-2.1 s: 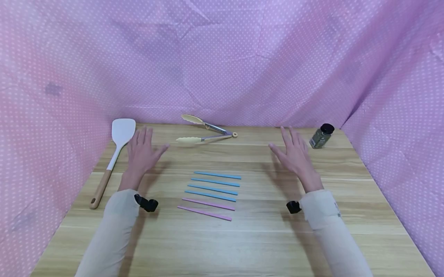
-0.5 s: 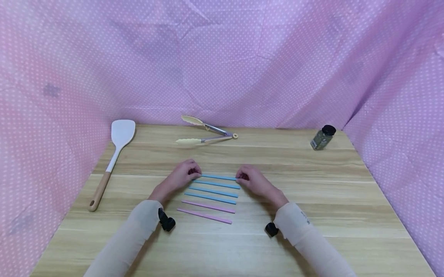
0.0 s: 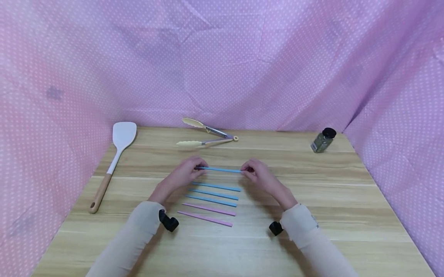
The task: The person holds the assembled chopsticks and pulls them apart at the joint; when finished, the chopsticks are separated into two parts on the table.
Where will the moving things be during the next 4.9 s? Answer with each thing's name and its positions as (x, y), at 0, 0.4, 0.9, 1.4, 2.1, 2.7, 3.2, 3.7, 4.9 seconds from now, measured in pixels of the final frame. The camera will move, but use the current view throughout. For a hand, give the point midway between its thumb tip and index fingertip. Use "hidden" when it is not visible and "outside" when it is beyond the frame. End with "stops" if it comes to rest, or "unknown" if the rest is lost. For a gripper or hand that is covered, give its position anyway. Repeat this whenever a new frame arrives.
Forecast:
blue chopstick tip half: (210, 168) (212, 170) (212, 172) (214, 163) (217, 151) (236, 149) (241, 150) (243, 150) (239, 151)
blue chopstick handle half: (234, 171) (236, 171) (234, 172) (253, 167) (277, 160) (268, 153) stops
left hand: (205, 172) (213, 172) (216, 173) unknown
right hand: (240, 174) (237, 173) (226, 174) unknown

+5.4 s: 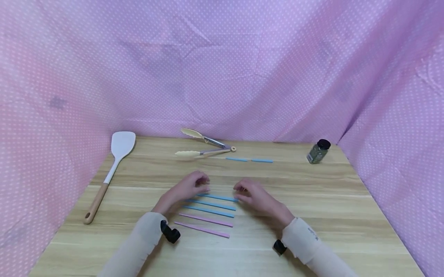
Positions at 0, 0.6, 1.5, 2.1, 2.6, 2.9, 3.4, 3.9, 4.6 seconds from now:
blue chopstick tip half: (202, 195) (202, 195) (212, 186) (214, 185) (215, 186) (215, 185) (216, 185) stops
blue chopstick handle half: (225, 199) (225, 200) (237, 189) (236, 187) (236, 188) (237, 188) (240, 188) stops
left hand: (208, 187) (198, 196) (211, 188) (217, 187) (217, 188) (217, 188) stops
right hand: (233, 195) (231, 203) (234, 191) (225, 189) (228, 190) (230, 190) (233, 188) (234, 187) (236, 186)

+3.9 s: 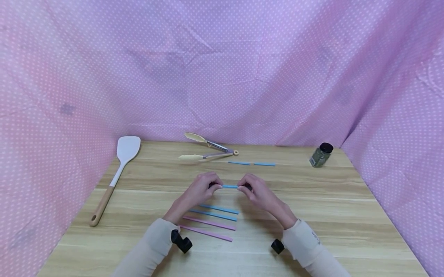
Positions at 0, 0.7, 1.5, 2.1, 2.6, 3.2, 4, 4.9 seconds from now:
blue chopstick tip half: (219, 186) (219, 185) (182, 170) (212, 172) (229, 170) (240, 170) (244, 169) (240, 169)
blue chopstick handle half: (241, 187) (242, 186) (281, 171) (281, 173) (271, 170) (267, 168) (265, 169) (265, 171)
left hand: (221, 188) (220, 187) (182, 173) (212, 174) (230, 172) (241, 170) (244, 169) (237, 179)
right hand: (236, 189) (238, 188) (280, 173) (282, 173) (269, 171) (265, 169) (263, 170) (256, 176)

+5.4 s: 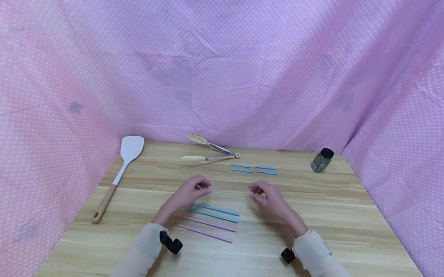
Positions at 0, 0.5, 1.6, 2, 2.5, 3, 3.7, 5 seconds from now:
blue chopstick tip half: (202, 205) (202, 205) (200, 207) (200, 207) (212, 193) (218, 193) (217, 192) hidden
blue chopstick handle half: (227, 212) (227, 212) (223, 213) (224, 213) (237, 197) (242, 196) (238, 194) (276, 182)
left hand: (209, 190) (198, 199) (198, 207) (199, 207) (209, 193) (219, 193) (222, 194) unknown
right hand: (249, 193) (241, 208) (232, 218) (232, 217) (241, 200) (236, 197) (231, 196) (270, 184)

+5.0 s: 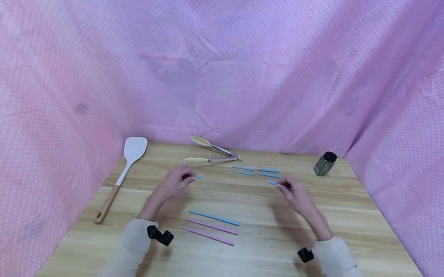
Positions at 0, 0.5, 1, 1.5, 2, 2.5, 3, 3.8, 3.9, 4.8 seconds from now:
blue chopstick tip half: hidden (205, 179) (226, 176) (238, 179) (244, 180) stops
blue chopstick handle half: (279, 185) (286, 183) (278, 182) (271, 181) stops
right hand: (272, 186) (284, 183) (277, 183) (271, 182) (270, 182) (268, 181) (268, 181) (264, 179) (262, 181) (239, 209)

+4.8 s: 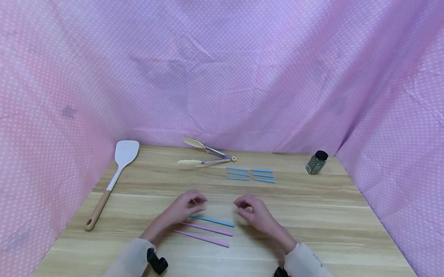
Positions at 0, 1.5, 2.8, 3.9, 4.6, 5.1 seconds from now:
blue chopstick tip half: (197, 217) (198, 217) (212, 198) (176, 182) (206, 185) (227, 186)
blue chopstick handle half: (221, 223) (219, 222) (233, 201) (270, 192) (280, 193) (271, 191)
left hand: (203, 207) (195, 217) (216, 202) (178, 185) (207, 187) (228, 188)
right hand: (234, 210) (226, 225) (226, 203) (265, 193) (277, 193) (269, 191)

